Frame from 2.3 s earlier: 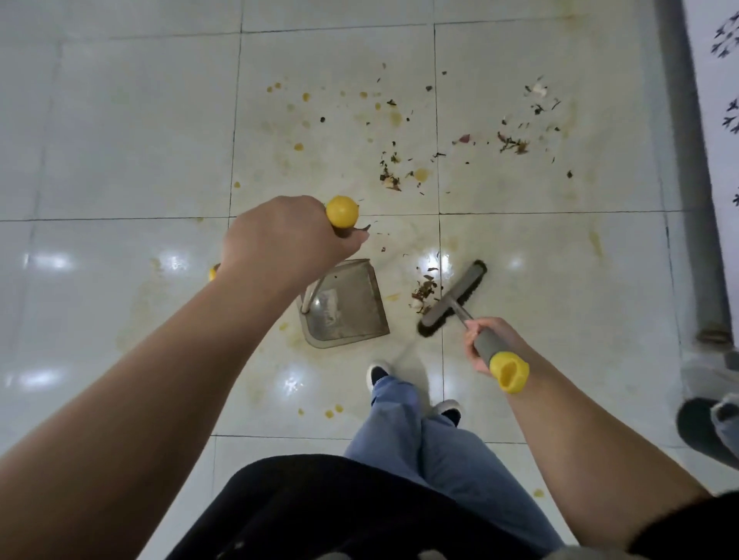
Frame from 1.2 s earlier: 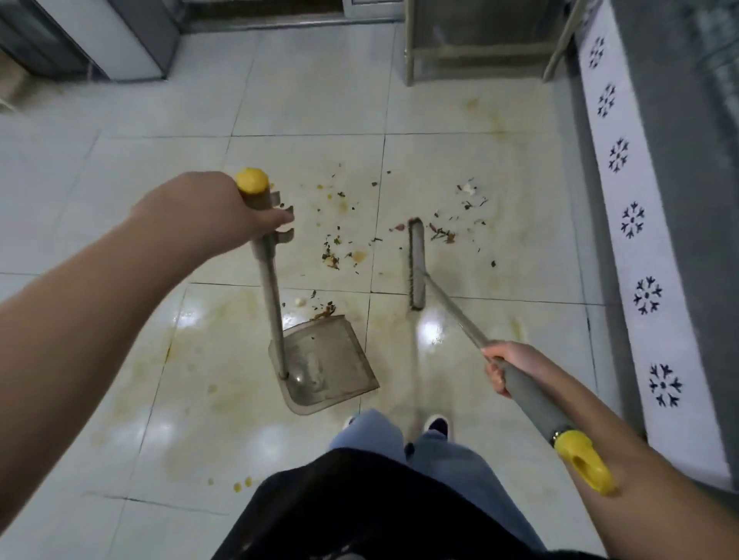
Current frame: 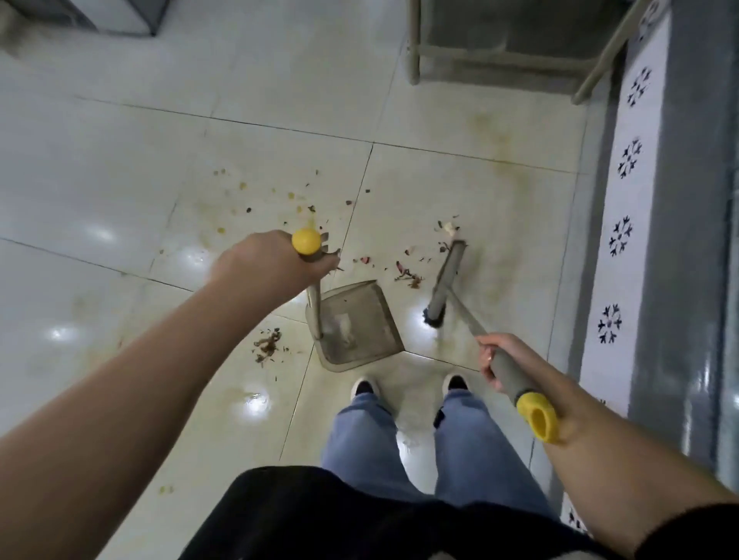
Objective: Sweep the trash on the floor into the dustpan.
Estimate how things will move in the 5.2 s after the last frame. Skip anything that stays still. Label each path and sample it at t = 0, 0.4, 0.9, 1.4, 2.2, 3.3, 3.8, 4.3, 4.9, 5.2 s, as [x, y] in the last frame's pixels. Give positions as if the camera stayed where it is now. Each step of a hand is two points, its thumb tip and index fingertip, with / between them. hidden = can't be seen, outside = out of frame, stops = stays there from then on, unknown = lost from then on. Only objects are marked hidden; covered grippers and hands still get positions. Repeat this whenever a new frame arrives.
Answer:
grey broom with yellow-tipped handle: [471, 323] [507, 303] [546, 222] [496, 223] [440, 279] [365, 250] [264, 309] [214, 343] [169, 364] [200, 336]
translucent long-handled dustpan: [349, 323] [366, 322] [413, 263] [405, 270] [265, 405] [237, 316] [170, 381] [50, 493] [30, 485] [39, 491]
pile of brown and white scraps: [404, 271] [343, 288] [343, 288] [343, 288] [343, 288] [343, 288] [290, 291] [276, 332] [268, 343] [264, 338]
left hand: [337, 251]/[291, 268] [360, 243]/[318, 262] [414, 198]/[373, 220] [355, 261]/[330, 306] [228, 351]/[194, 398] [186, 275]/[177, 321] [145, 327]/[122, 371] outside outside outside
right hand: [477, 343]/[485, 347] [517, 336]/[527, 345] [549, 226]/[549, 239] [496, 251]/[502, 249] [454, 294]/[453, 296] [382, 267]/[374, 258] [279, 313]/[264, 308] [235, 349]/[215, 350] [191, 365]/[163, 363] [227, 339]/[216, 331]

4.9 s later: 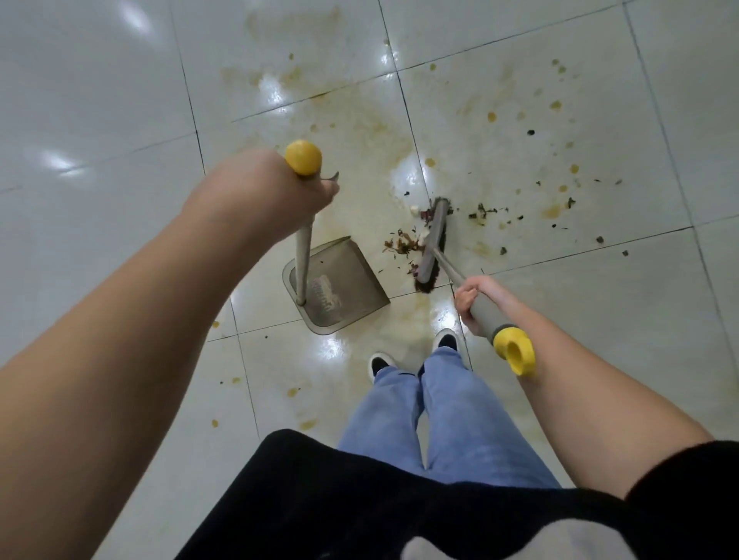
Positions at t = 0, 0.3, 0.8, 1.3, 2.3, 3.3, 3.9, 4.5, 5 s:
grey broom with yellow-tipped handle: [457, 281] [512, 302] [656, 244] [669, 191] [559, 223] outside outside [615, 222] [529, 221]
translucent long-handled dustpan: [330, 283] [328, 292] [399, 264] [481, 190] [372, 229] [540, 218] [579, 208] [511, 222] [453, 233]
left hand: [331, 179]/[292, 210] [337, 176]/[297, 210] [399, 166]/[352, 193] [461, 133]/[415, 167] [384, 140]/[343, 173] [568, 149]/[498, 172] [594, 138]/[561, 152] [532, 149]/[494, 171] [482, 145]/[449, 172]
right hand: [457, 291]/[473, 291] [524, 333]/[544, 333] [648, 264]/[669, 255] [665, 215]/[676, 206] [562, 256]/[569, 246] outside outside [632, 242]/[599, 226] [544, 238]/[551, 231]

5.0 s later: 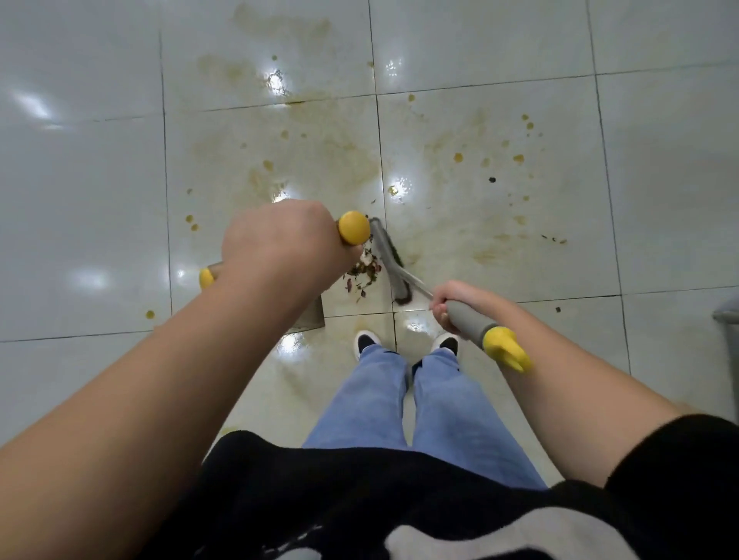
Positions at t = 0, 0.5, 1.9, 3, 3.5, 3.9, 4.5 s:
grey broom with yellow-tipped handle: [425, 291] [542, 281] [651, 186] [465, 259] [426, 225] [424, 188] [408, 189]
translucent long-handled dustpan: [306, 314] [327, 287] [485, 223] [336, 265] [235, 294] [309, 266] [412, 321]
left hand: [353, 231]/[307, 257] [375, 213]/[320, 232] [496, 167]/[472, 189] [349, 204]/[304, 232] [220, 235]/[168, 275] [218, 226]/[194, 272] [324, 331]/[329, 404]
right hand: [438, 309]/[439, 306] [542, 312]/[541, 314] [647, 215]/[654, 200] [468, 289]/[470, 281] [437, 254]/[435, 249] [443, 209]/[442, 209] [432, 184]/[419, 193]

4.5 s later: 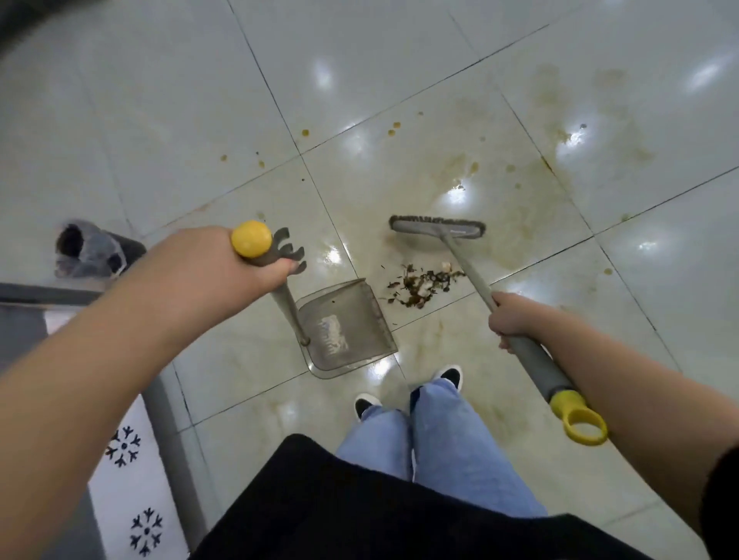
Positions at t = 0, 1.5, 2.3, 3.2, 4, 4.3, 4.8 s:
grey broom with yellow-tipped handle: [485, 294] [475, 326] [431, 343] [315, 405] [335, 364] [330, 368] [335, 385]
translucent long-handled dustpan: [338, 327] [260, 305] [255, 332] [155, 367] [128, 377] [118, 369] [141, 289]
pile of brown and white scraps: [421, 285] [421, 285] [417, 287] [317, 313] [276, 325] [272, 307] [264, 217]
left hand: [300, 256]/[247, 282] [276, 229]/[236, 242] [257, 249]/[214, 261] [149, 295]/[106, 313] [14, 391]/[2, 422] outside [112, 423]/[116, 454]
right hand: [500, 315]/[487, 307] [478, 335]/[478, 343] [418, 370]/[417, 368] [318, 434]/[314, 403] [343, 384]/[335, 382] [341, 388]/[331, 387] [346, 408]/[341, 406]

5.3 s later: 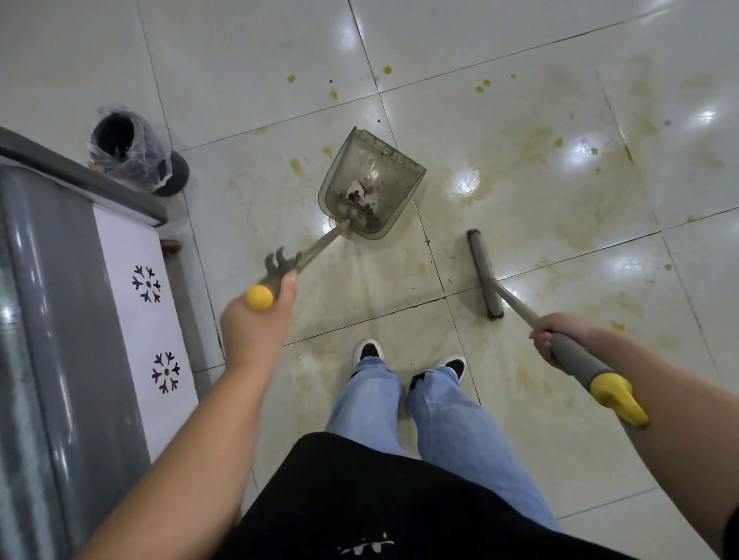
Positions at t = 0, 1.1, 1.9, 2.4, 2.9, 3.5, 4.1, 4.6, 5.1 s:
grey broom with yellow-tipped handle: [528, 315] [467, 316] [446, 320] [530, 327] [523, 372] [425, 418] [528, 435] [600, 412] [710, 368]
translucent long-handled dustpan: [365, 191] [387, 254] [365, 274] [350, 304] [387, 405] [347, 443] [340, 467] [487, 337] [691, 190]
pile of brown and white scraps: [360, 200] [380, 255] [359, 280] [342, 313] [382, 416] [346, 474] [326, 537] [502, 364] outside
left hand: [288, 272]/[282, 309] [321, 200]/[289, 227] [307, 202]/[269, 220] [299, 214]/[247, 230] [310, 317]/[275, 342] [282, 372]/[254, 401] [280, 374]/[229, 411] [455, 216]/[395, 237] [720, 59]/[650, 50]
right hand: [532, 338]/[545, 334] [476, 339]/[465, 319] [443, 349]/[433, 330] [543, 363]/[527, 321] [532, 403]/[527, 390] [429, 448]/[418, 409] [530, 477]/[524, 422] [602, 443]/[585, 411] [690, 387]/[715, 383]

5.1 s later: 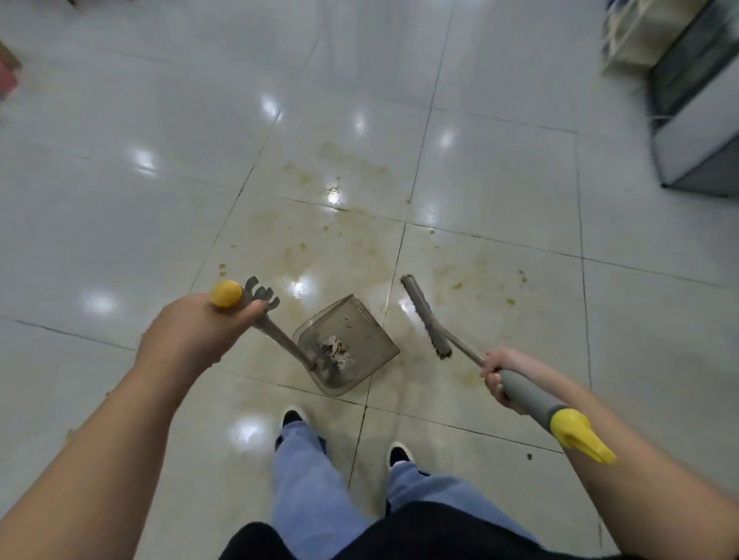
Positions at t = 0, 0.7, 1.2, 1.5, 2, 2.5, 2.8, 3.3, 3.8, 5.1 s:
grey broom with yellow-tipped handle: [476, 358] [467, 307] [492, 264] [418, 267] [200, 335] outside outside outside outside outside
translucent long-handled dustpan: [339, 345] [360, 201] [436, 150] [426, 130] [316, 200] outside outside outside outside outside
pile of brown and white scraps: [334, 352] [352, 203] [429, 150] [421, 130] [311, 197] outside outside outside outside outside
left hand: [267, 297]/[230, 333] [341, 138]/[313, 152] [431, 92]/[398, 101] [430, 86]/[399, 78] [353, 139]/[344, 131] [33, 313]/[67, 277] outside outside outside outside
right hand: [485, 376]/[485, 367] [465, 332]/[471, 321] [481, 288]/[492, 272] [391, 283]/[392, 269] [185, 330]/[175, 322] outside outside outside outside outside

